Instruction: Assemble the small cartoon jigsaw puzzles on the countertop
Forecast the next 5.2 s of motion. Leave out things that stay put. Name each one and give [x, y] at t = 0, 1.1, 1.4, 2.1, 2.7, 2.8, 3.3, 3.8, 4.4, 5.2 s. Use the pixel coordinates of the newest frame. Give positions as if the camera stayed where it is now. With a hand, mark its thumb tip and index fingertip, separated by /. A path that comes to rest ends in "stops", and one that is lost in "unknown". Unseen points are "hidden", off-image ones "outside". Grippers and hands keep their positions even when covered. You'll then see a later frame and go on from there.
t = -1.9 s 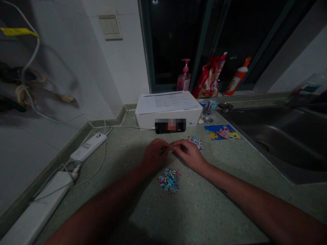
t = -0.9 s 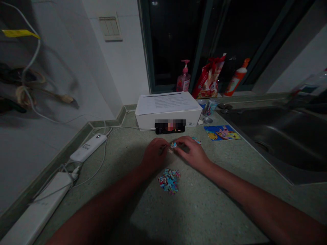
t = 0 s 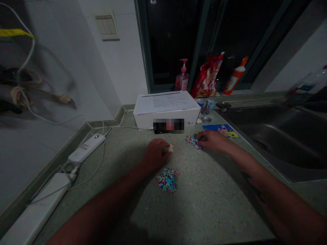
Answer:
right hand: [198, 143]/[196, 141] [173, 151]/[170, 149] [173, 153]/[170, 150] [169, 178]/[165, 173] [169, 178]/[167, 175] [170, 169]/[169, 169] [178, 150]/[178, 154] [178, 150]/[177, 154] [176, 153]/[173, 153] [176, 153]/[175, 154]

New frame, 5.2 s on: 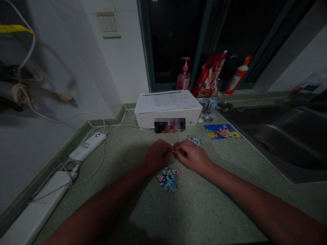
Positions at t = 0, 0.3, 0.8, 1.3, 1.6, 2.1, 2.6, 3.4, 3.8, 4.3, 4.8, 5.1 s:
yellow and pink puzzle piece: [173, 148] [173, 147] [173, 146] [173, 148] [174, 147] [173, 147] [185, 137] hidden hidden hidden hidden hidden
left hand: [171, 152]/[173, 151] [170, 151]/[172, 150] [171, 149]/[173, 151] [170, 148]/[172, 149] [169, 148]/[171, 148] [169, 148]/[172, 146] [165, 147]/[168, 143] [169, 151]/[172, 145] [169, 149]/[171, 148] [170, 149]/[171, 149] [170, 150]/[173, 145] [170, 150]/[174, 145]
right hand: [178, 152]/[176, 153] [176, 152]/[176, 153] [176, 150]/[175, 153] [175, 150]/[175, 150] [175, 150]/[175, 149] [175, 150]/[173, 146] [187, 138]/[187, 136] [195, 140]/[195, 140] [181, 147]/[178, 147] [174, 152]/[173, 150] stops

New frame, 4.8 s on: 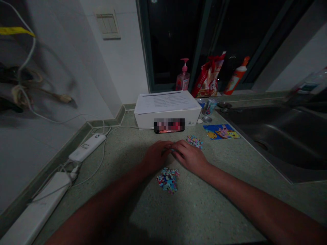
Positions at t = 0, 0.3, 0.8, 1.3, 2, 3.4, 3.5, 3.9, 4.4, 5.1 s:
turquoise puzzle piece: [172, 150] [172, 150] [172, 150] [172, 149] [177, 142] hidden hidden hidden hidden hidden
left hand: [169, 150]/[173, 145] [170, 150]/[173, 145] [169, 148]/[172, 144] [168, 147]/[172, 143] [164, 147]/[169, 142] [164, 146]/[168, 142] [164, 145]/[169, 143] [164, 146]/[168, 144] [165, 149]/[169, 146] [182, 192]/[185, 173]
right hand: [175, 152]/[171, 149] [175, 152]/[172, 149] [175, 152]/[172, 149] [175, 151]/[171, 148] [180, 144]/[177, 142] [179, 148]/[176, 150] [184, 141]/[181, 142] [186, 140]/[188, 134] [187, 142]/[184, 136] [187, 142]/[184, 136]

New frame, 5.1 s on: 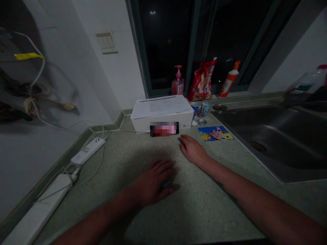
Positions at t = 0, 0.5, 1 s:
left hand: [174, 192]/[178, 174] [174, 177]/[180, 167] [175, 166]/[178, 158]

